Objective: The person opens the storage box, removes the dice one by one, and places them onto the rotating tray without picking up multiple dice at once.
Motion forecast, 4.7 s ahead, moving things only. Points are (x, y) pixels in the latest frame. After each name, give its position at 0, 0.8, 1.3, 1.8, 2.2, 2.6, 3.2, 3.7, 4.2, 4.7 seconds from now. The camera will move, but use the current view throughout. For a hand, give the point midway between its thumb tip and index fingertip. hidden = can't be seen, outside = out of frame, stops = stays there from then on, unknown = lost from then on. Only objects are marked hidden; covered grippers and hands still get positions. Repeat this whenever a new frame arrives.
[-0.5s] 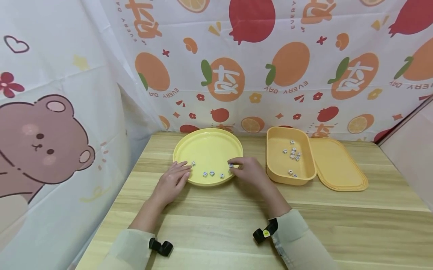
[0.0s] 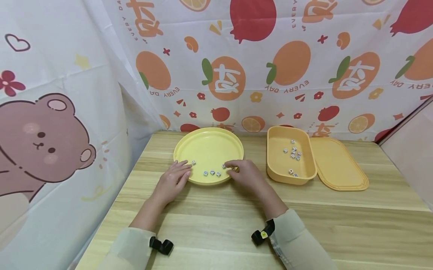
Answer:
small white die: (291, 172) (291, 172) hidden hidden hidden (286, 155) (260, 151) (234, 164) (224, 165) (215, 167)
right hand: (214, 169) (235, 155) (275, 165) (276, 173) (274, 170) (274, 156) (247, 151) (222, 165) (216, 168) (217, 168)

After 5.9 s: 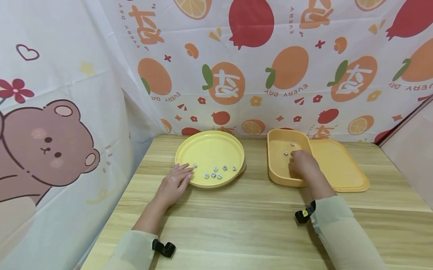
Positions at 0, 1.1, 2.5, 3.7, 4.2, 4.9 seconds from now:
small white die: hidden (274, 153) (220, 162) (216, 156) stops
right hand: (280, 159) (262, 154) (207, 163) (208, 165) (210, 162) (267, 158)

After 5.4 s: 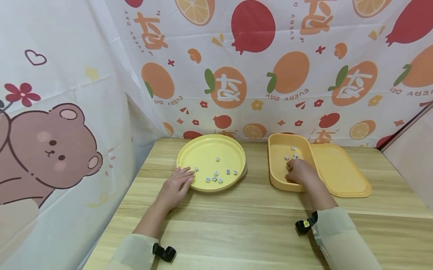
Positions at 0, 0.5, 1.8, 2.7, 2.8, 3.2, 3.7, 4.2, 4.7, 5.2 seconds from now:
small white die: hidden (288, 167) (232, 162) (224, 170) (224, 171) (224, 171) (223, 177) stops
right hand: (275, 173) (276, 170) (220, 162) (212, 172) (212, 172) (212, 172) (212, 172) (221, 166) (265, 152) (275, 158)

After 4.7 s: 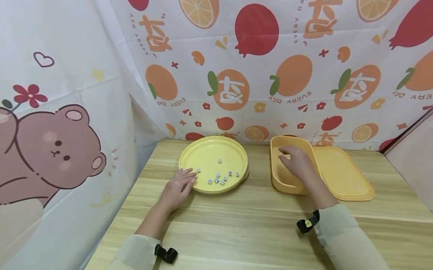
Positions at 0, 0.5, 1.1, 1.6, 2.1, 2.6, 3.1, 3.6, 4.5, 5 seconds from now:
small white die: (288, 160) (288, 160) (287, 162) (285, 165) (283, 161) (261, 149) (237, 153) (228, 162) (223, 174) (223, 174)
right hand: (267, 154) (277, 160) (277, 164) (274, 168) (273, 162) (248, 151) (224, 153) (215, 162) (222, 159) (280, 150)

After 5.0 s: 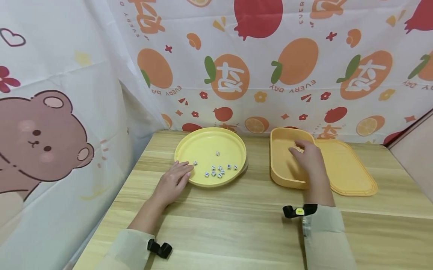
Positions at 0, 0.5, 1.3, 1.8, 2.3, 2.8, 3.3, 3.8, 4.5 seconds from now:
small white die: hidden hidden (285, 165) (278, 153) (263, 149) (236, 160) (233, 167) stops
right hand: (280, 144) (279, 155) (273, 166) (265, 154) (250, 149) (223, 160) (219, 166) (228, 158) (278, 153)

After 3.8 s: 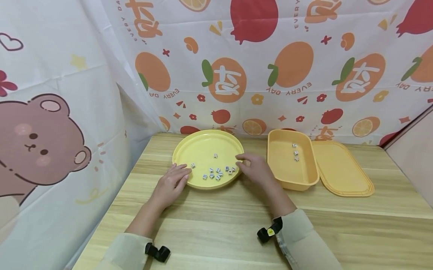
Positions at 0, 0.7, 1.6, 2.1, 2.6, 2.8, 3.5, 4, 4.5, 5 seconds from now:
small white die: (297, 159) hidden (283, 168) (282, 164) (268, 151) (257, 153) (230, 168) (224, 175) stops
right hand: (226, 160) (276, 154) (271, 169) (270, 165) (255, 151) (244, 154) (217, 168) (215, 170) (227, 161) (279, 147)

